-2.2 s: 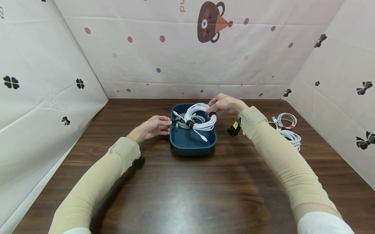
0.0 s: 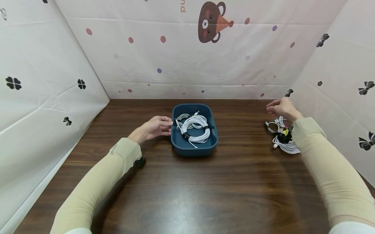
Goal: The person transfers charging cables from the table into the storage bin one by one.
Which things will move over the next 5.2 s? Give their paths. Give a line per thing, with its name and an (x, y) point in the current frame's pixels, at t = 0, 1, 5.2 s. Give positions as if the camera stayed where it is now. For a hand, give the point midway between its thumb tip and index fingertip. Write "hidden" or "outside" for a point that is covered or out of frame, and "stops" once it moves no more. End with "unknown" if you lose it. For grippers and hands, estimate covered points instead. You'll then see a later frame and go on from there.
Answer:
thin white cable coil with red ties: (284, 122) (287, 121) (269, 108)
right hand: (270, 108) (299, 118) (279, 107)

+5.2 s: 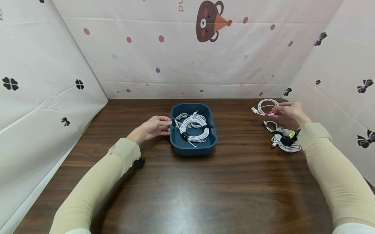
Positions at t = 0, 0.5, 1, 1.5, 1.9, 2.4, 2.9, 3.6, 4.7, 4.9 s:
thin white cable coil with red ties: (268, 107) (262, 105) (254, 103) (249, 101) (245, 101) (239, 100) (233, 100) (226, 100) (216, 105) (213, 106)
right hand: (278, 106) (270, 103) (264, 101) (258, 99) (255, 97) (248, 97) (242, 97) (234, 97) (224, 101) (221, 102)

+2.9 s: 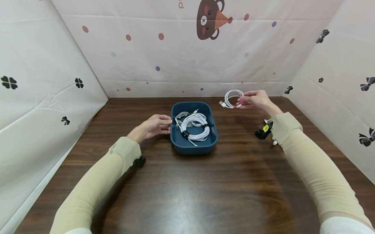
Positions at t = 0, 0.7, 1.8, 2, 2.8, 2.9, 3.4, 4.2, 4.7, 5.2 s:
thin white cable coil with red ties: (234, 99) (227, 99) (217, 104) (214, 105) (204, 110) (203, 111) (195, 124) stops
right hand: (243, 95) (235, 95) (225, 99) (222, 101) (212, 105) (211, 105) (210, 104) (253, 98) (272, 110) (278, 119)

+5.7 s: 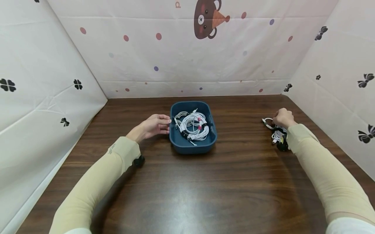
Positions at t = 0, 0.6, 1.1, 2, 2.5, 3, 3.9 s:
small white cable loop: (270, 124) (270, 123) (270, 121) (269, 115) (264, 115) (258, 113) (248, 111)
right hand: (278, 121) (278, 117) (277, 116) (276, 111) (270, 111) (264, 109) (253, 106)

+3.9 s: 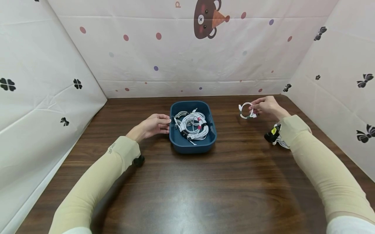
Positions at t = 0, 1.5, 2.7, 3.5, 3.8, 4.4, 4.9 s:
small white cable loop: (247, 110) (233, 106) (216, 104) (206, 104) (202, 104) (197, 104) (192, 118)
right hand: (253, 106) (238, 100) (221, 98) (210, 98) (206, 98) (200, 98) (200, 99)

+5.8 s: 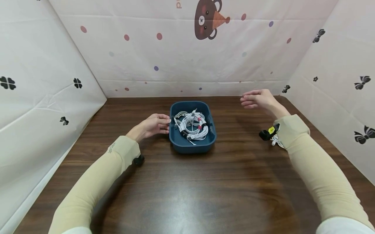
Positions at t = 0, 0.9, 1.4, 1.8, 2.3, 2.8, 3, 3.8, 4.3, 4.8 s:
thick white cable coil with black strap: (281, 140) (281, 140) (281, 140) (283, 138) (287, 136) (283, 132) (282, 130) (272, 125) (265, 122) (261, 120)
right hand: (245, 95) (281, 110) (291, 131) unknown

